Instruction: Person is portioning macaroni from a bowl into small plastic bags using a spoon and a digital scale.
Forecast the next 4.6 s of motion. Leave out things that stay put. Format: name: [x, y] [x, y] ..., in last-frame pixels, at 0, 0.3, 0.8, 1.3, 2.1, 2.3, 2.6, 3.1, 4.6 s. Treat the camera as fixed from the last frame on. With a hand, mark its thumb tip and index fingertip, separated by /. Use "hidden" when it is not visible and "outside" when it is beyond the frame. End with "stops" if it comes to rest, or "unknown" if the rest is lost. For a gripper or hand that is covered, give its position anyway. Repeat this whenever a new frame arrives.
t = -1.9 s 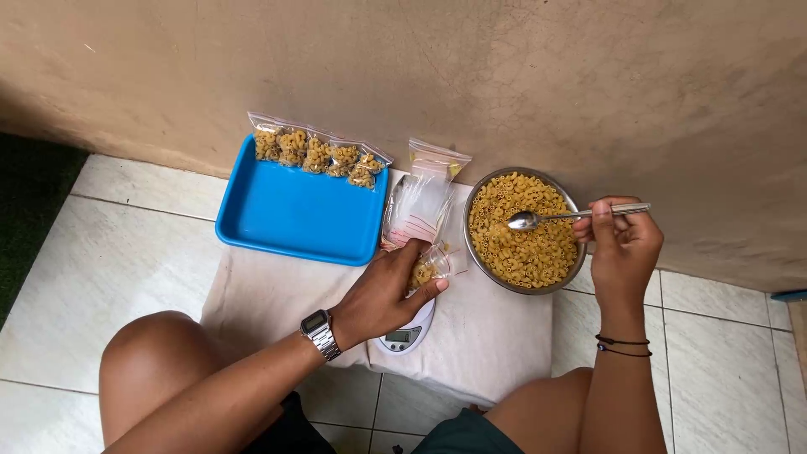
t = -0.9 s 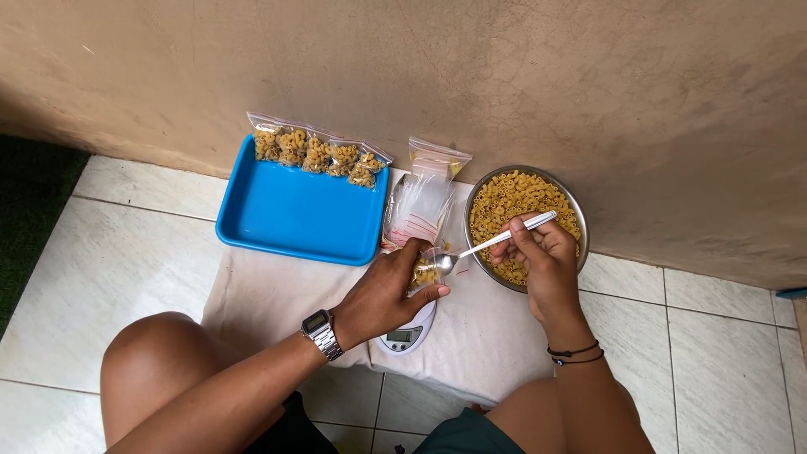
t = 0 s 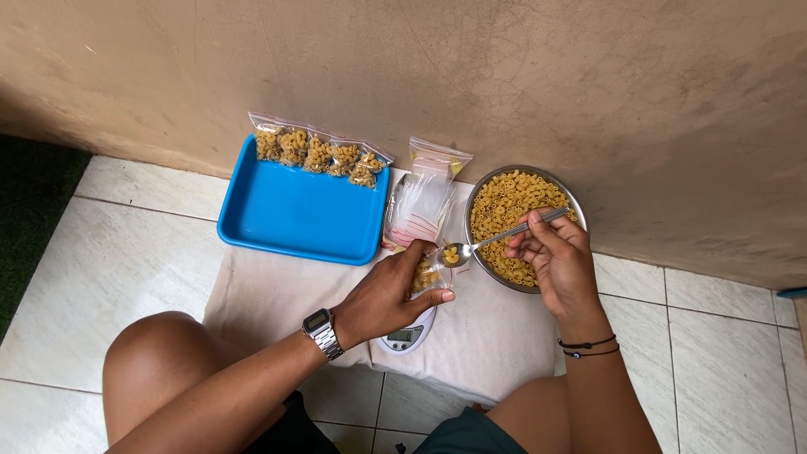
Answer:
metal spoon: [506, 233] [580, 213] [508, 244] [497, 240] [553, 217] [528, 224] [517, 244] stops
small clear zip bag of macaroni: [427, 274] [427, 273] [425, 271] [427, 271] [420, 264] [418, 268] [420, 268] [427, 272] [412, 269]
left hand: [445, 295]/[435, 255] [447, 289]/[430, 254] [440, 286]/[432, 253] [445, 291]/[434, 257] [442, 275]/[427, 250] [416, 252]/[424, 259] [417, 249]/[421, 260] [429, 261]/[430, 272] [393, 289]/[409, 247]
right hand: [536, 214]/[525, 221] [614, 202]/[604, 204] [534, 231]/[523, 236] [521, 222]/[511, 229] [565, 210]/[565, 214] [541, 242]/[539, 240] [537, 263]/[535, 262] [437, 273]/[436, 274] [415, 284]/[419, 271]

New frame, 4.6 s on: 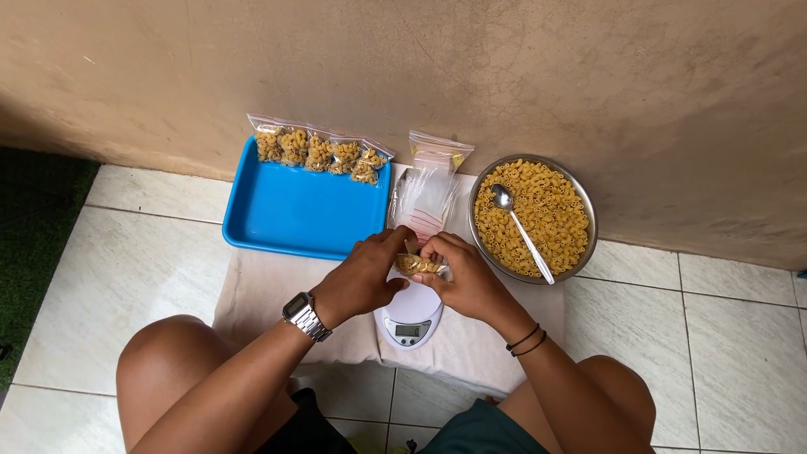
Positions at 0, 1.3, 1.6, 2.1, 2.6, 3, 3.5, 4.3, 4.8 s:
small clear zip bag of macaroni: [417, 264] [416, 274] [416, 274] [421, 274] [429, 256] [435, 272] [431, 272] [436, 273] [436, 285]
left hand: [399, 284]/[413, 242] [398, 283]/[400, 255] [404, 283]/[408, 258] [407, 288]/[411, 263] [416, 271]/[424, 248] [431, 260]/[426, 278] [426, 260]/[433, 279] [422, 271]/[423, 281] [422, 269]/[424, 284]
right hand: [421, 278]/[425, 265] [430, 273]/[421, 258] [433, 271]/[424, 258] [437, 269]/[431, 261] [445, 256]/[441, 252] [435, 263]/[438, 266] [432, 275]/[438, 275] [440, 255]/[441, 262] [460, 280]/[436, 282]

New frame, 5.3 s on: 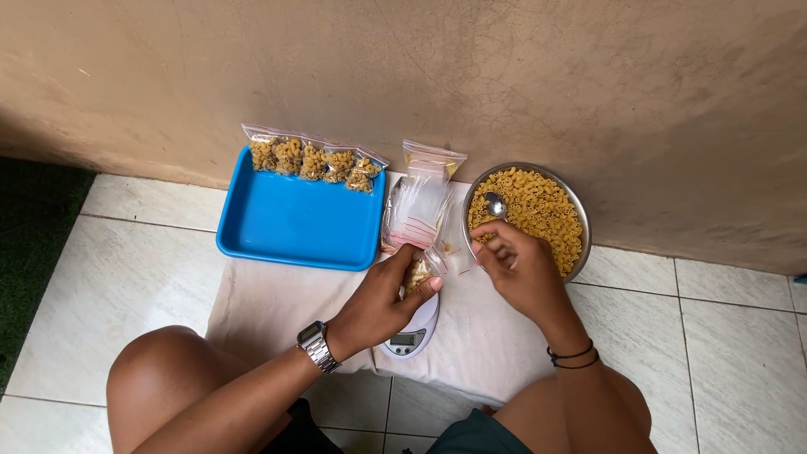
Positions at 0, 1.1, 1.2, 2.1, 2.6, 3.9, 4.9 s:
metal spoon: [517, 240] [543, 229] [529, 235] [494, 243] [490, 245] [534, 237] [490, 245]
left hand: [435, 283]/[426, 270] [433, 285]/[420, 265] [434, 287]/[421, 264] [435, 283]/[422, 256] [434, 287]/[426, 253] [434, 286]/[423, 251] [434, 288]/[427, 259]
right hand: [481, 254]/[473, 233] [583, 205]/[571, 213] [571, 213]/[556, 219] [529, 225]/[517, 232] [522, 224]/[511, 232] [581, 215]/[570, 223] [519, 222]/[512, 231]

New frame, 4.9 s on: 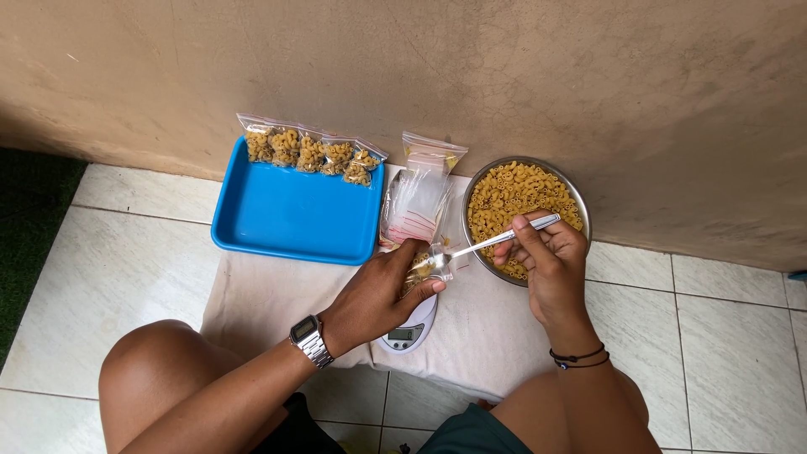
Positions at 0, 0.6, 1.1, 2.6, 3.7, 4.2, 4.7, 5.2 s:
metal spoon: [493, 241] [505, 237] [489, 242] [513, 233] [506, 233] stops
small clear zip bag of macaroni: [425, 266] [427, 269] [424, 271] [415, 269] [420, 275] [415, 281] [404, 262] [409, 265]
left hand: [435, 285]/[428, 254] [436, 286]/[428, 256] [433, 285]/[430, 256] [409, 246]/[417, 253] [424, 261]/[426, 269] [414, 253]/[419, 266] [402, 279]/[399, 261] [407, 289]/[411, 247]
right hand: [523, 218]/[515, 227] [538, 215]/[532, 223] [514, 220]/[508, 227] [534, 261]/[525, 255] [434, 262]/[429, 268] [430, 250]/[430, 266] [439, 253]/[436, 236] [421, 283]/[418, 274]

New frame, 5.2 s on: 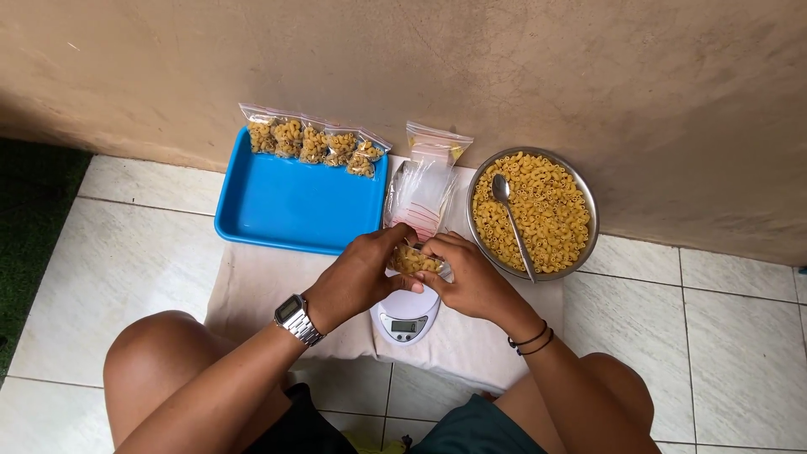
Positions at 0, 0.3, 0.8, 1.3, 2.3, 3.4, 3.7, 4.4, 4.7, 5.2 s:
small clear zip bag of macaroni: [414, 260] [414, 271] [409, 277] [409, 277] [413, 276] [415, 276] [423, 272] [427, 278] [431, 273] [425, 263]
left hand: [412, 284]/[416, 241] [390, 285]/[402, 262] [388, 287]/[389, 245] [395, 289]/[394, 260] [395, 290]/[402, 262] [399, 283]/[402, 264] [404, 275]/[410, 261] [423, 260]/[425, 277] [422, 282]/[416, 290] [441, 273]/[430, 267]
right hand: [426, 278]/[424, 269] [427, 283]/[421, 272] [426, 279]/[415, 256] [431, 281]/[421, 258] [418, 289]/[419, 282] [429, 267]/[421, 252] [442, 260]/[440, 260] [429, 278]/[433, 279] [441, 267]/[453, 272] [470, 236]/[469, 245]

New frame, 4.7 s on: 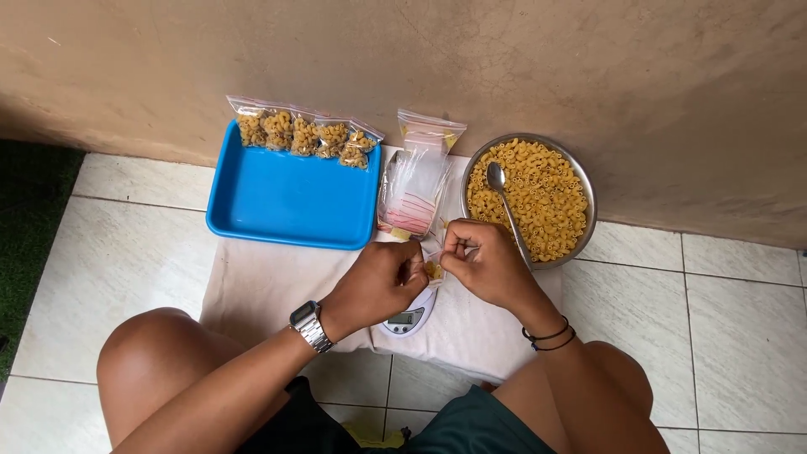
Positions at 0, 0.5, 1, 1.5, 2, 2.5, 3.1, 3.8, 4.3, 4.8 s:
metal spoon: [509, 216] [509, 216] [510, 207] [525, 200] [524, 202] [469, 229] [521, 212] stops
small clear zip bag of macaroni: [430, 265] [423, 255] [423, 257] [421, 261] [419, 258] [416, 244] [414, 250] [419, 260] [420, 263] [422, 268]
left hand: [420, 275]/[414, 283] [439, 266]/[428, 259] [439, 268]/[429, 260] [441, 274]/[427, 255] [438, 267]/[422, 250] [436, 252]/[418, 237] [405, 231]/[421, 239] [417, 240]/[418, 255] [420, 245]/[423, 253] [420, 245]/[425, 249]
right hand: [440, 259]/[452, 263] [469, 226]/[468, 236] [525, 227]/[522, 231] [543, 216]/[530, 211] [550, 221]/[536, 214] [498, 241]/[487, 236] [533, 243]/[538, 223] [427, 261]/[428, 259] [430, 257]/[431, 260] [434, 249]/[433, 256]

